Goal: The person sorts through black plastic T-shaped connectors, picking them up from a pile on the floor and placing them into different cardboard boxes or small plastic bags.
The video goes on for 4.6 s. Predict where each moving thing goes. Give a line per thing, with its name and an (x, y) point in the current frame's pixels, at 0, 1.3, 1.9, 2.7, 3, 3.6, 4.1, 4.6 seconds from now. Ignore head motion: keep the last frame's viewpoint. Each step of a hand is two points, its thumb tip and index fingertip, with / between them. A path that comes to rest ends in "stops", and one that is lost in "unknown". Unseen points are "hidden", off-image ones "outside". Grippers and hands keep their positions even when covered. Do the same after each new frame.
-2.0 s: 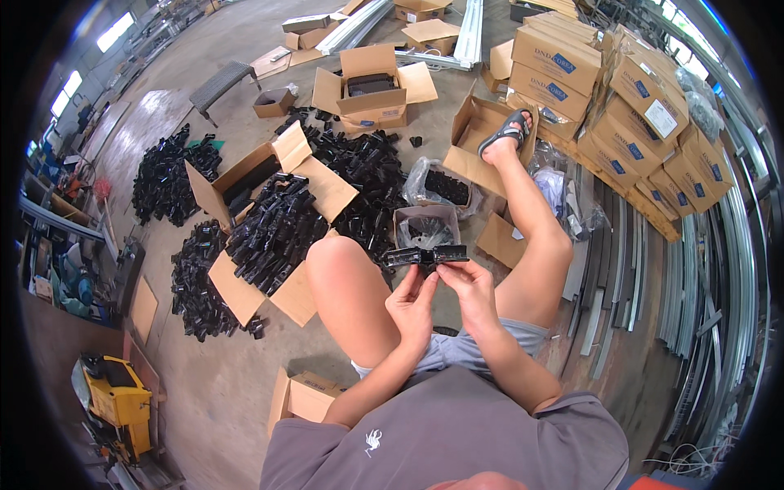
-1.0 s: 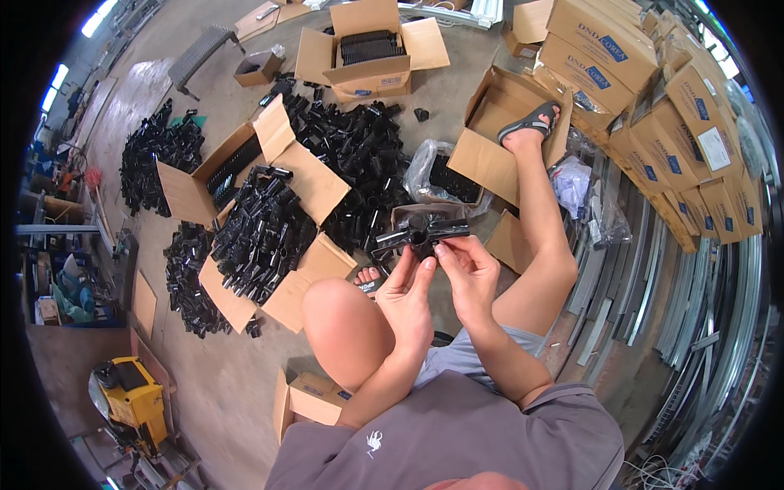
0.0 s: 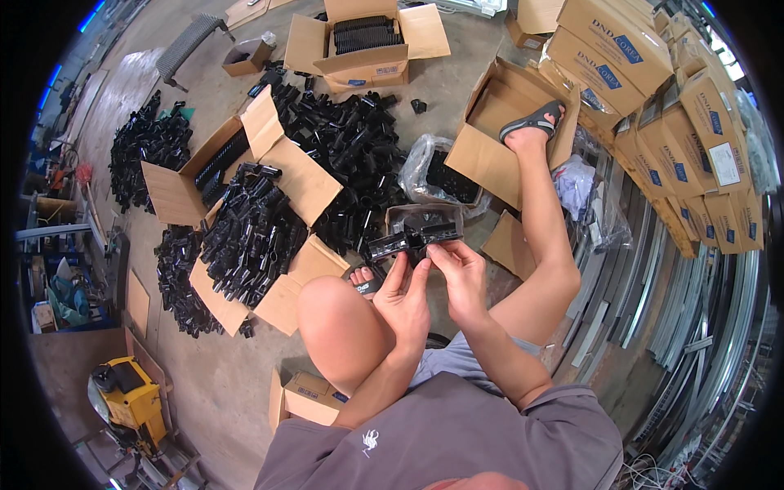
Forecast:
black T-shaped connector: (414, 240) (421, 241) (415, 252) (409, 257) (407, 258) (412, 261) (417, 268) (392, 272)
black connector half piece: hidden hidden hidden hidden hidden (493, 118) (453, 263) (411, 274)
left hand: (425, 265)/(405, 248) (429, 263)/(409, 245) (429, 276)/(412, 258) (415, 275)/(408, 262) (416, 275)/(406, 262) (429, 275)/(403, 250) (431, 274)/(421, 250) (409, 287)/(390, 254)
right hand: (435, 248)/(431, 243) (439, 250)/(437, 242) (429, 259)/(428, 256) (482, 128)/(491, 134) (485, 141)/(496, 144) (502, 115)/(515, 105) (481, 257)/(473, 242) (434, 273)/(423, 257)

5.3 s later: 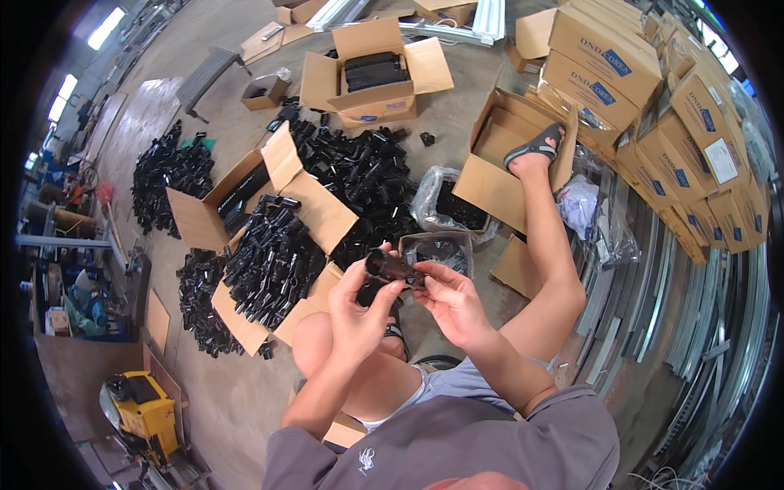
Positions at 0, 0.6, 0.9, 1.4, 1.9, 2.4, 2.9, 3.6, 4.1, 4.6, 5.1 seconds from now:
black T-shaped connector: (390, 268) (383, 266) (367, 263) (389, 259) (395, 254) (390, 249) (384, 266) (406, 289) (413, 263) (419, 253) (384, 265)
black connector half piece: (408, 274) (401, 268) (390, 264) hidden hidden hidden hidden hidden hidden hidden hidden
small black bolt: hidden hidden hidden hidden hidden (449, 198) (409, 258) (418, 274) hidden hidden hidden
left hand: (398, 284)/(392, 258) (393, 277)/(378, 248) (382, 273)/(368, 249) (401, 275)/(393, 251) (410, 270)/(401, 246) (410, 261)/(402, 237) (403, 281)/(390, 250) (413, 299)/(405, 264) (414, 278)/(402, 243) (406, 257)/(418, 247) (371, 251)/(389, 241)
right hand: (429, 277)/(419, 263) (424, 267)/(412, 255) (452, 215)/(449, 209) (459, 227)/(464, 224) (460, 223)/(463, 220) (454, 203)/(455, 195) (418, 262)/(419, 252) (422, 280)/(422, 268) (408, 259)/(415, 249) (421, 240)/(413, 243) (431, 244)/(430, 238)

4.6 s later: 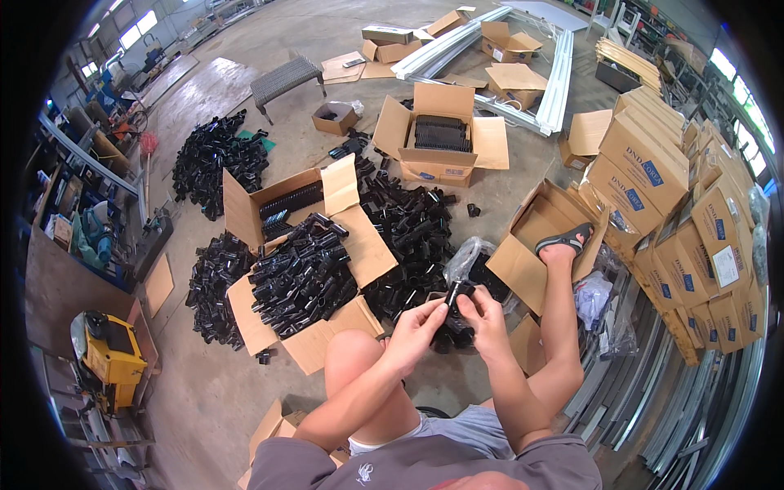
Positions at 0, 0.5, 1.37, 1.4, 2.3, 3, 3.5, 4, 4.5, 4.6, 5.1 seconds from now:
black T-shaped connector: (456, 306) (422, 309) (421, 309) (425, 309) (424, 308) (429, 307) (428, 314) (432, 307) (439, 300) stops
small metal nut: hidden hidden hidden hidden hidden (448, 293) (432, 297) (437, 299) (442, 301) (444, 302) hidden
left hand: (444, 306)/(454, 301) (414, 294)/(431, 290) (411, 291)/(430, 298) (413, 290)/(432, 297) (413, 291)/(428, 297) (416, 290)/(431, 297) (417, 292)/(432, 300) (424, 297)/(437, 295) (429, 295)/(431, 284) (431, 298)/(432, 285) (433, 307)/(426, 287)
right hand: (462, 295)/(452, 297) (453, 305)/(453, 299) (437, 326)/(437, 319) (436, 329)/(435, 323) (444, 316)/(445, 316) (457, 302)/(458, 293) (453, 303)/(440, 290) (454, 308)/(435, 297) (450, 303)/(446, 294) (452, 302)/(448, 295) (448, 311)/(452, 302)

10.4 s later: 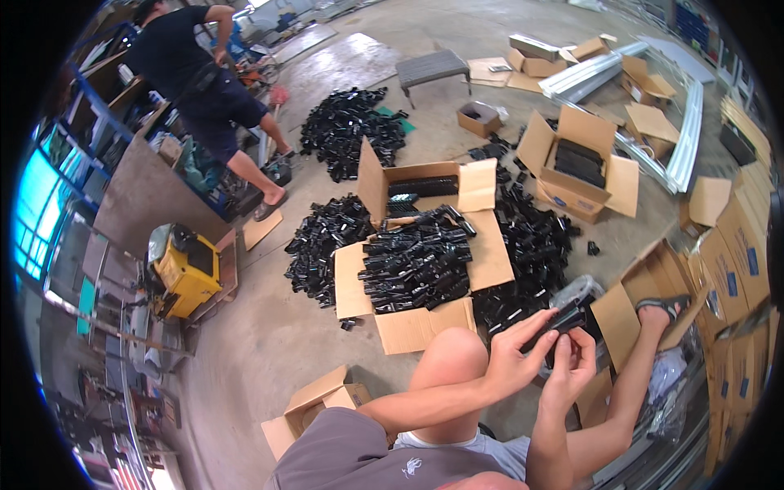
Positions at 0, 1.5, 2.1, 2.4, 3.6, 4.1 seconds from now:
black T-shaped connector: (564, 323) (563, 330) (570, 342) (575, 335) stops
left hand: (551, 334)/(552, 311) (555, 343)/(558, 314) (556, 366)/(559, 356) (556, 359)/(560, 347) (563, 366)/(568, 342) (559, 362)/(563, 338)
right hand: (565, 336)/(572, 329) (576, 330)/(564, 326) (591, 340)/(578, 333) (584, 348)/(585, 333) (592, 344)/(601, 325) (599, 341)/(594, 326)

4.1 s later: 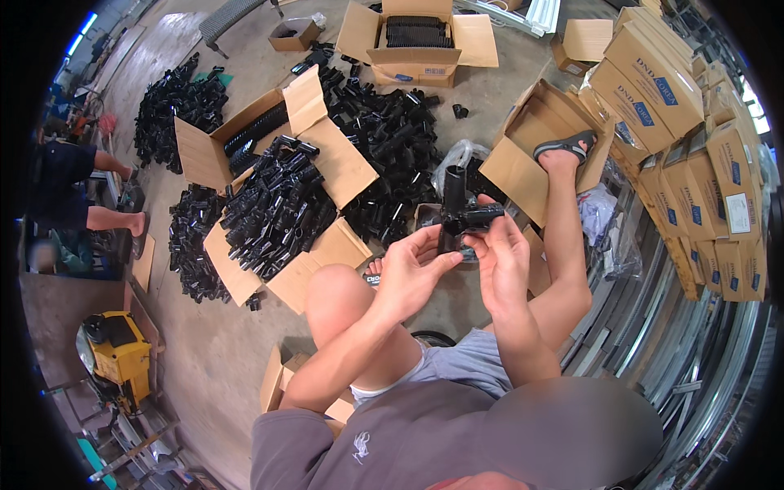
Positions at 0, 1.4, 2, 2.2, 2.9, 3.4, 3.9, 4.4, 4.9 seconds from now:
black T-shaped connector: (457, 216) (423, 165) (436, 166) (432, 174) (429, 192) (428, 194) (431, 193) (427, 158) (387, 154)
small black bolt: hidden hidden hidden (491, 183) (427, 187) (426, 190) hidden hidden hidden
left hand: (458, 257)/(452, 227) (416, 198)/(402, 172) (422, 198)/(413, 171) (418, 203)/(410, 177) (423, 214)/(417, 199) (420, 217)/(417, 199) (425, 215)/(420, 192) (415, 188)/(414, 166) (371, 173)/(391, 164)
right hand: (497, 218)/(485, 200) (467, 199)/(472, 198) (475, 180)/(482, 177) (488, 184)/(493, 177) (436, 193)/(435, 186) (436, 197)/(434, 190) (445, 200)/(440, 191) (481, 186)/(481, 183) (439, 238)/(441, 233)

